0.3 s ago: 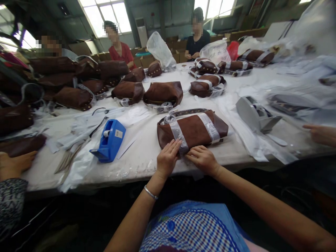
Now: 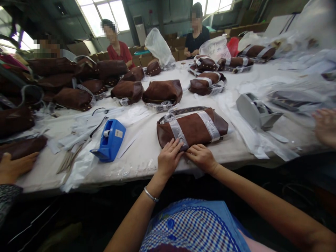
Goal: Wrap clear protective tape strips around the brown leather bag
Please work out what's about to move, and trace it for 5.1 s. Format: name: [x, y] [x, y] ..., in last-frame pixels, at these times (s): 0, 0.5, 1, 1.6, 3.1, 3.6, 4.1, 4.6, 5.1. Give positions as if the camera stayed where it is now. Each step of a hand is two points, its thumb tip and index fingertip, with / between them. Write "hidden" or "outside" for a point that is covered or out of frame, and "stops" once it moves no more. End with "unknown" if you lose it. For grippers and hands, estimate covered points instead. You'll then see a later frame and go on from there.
small piece of clear adhesive tape: hidden hidden hidden hidden hidden [280, 111] [283, 127] [216, 148] [181, 139]
right hand: [186, 154]/[185, 155] [207, 172]/[194, 166] [197, 174]/[189, 173] [191, 147]/[183, 147] [264, 102]/[267, 108] [293, 103]/[289, 107] [283, 123]/[283, 124] [220, 148]/[216, 148] [181, 138]/[182, 135]

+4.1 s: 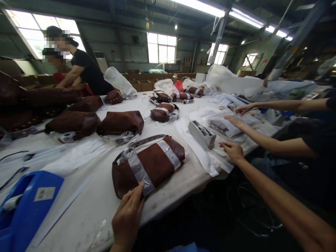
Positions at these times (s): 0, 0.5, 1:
small piece of clear adhesive tape: [219, 146] [175, 184] [143, 177]
right hand: [218, 143]/[219, 144] [179, 183]/[176, 183] [143, 175]/[144, 171]

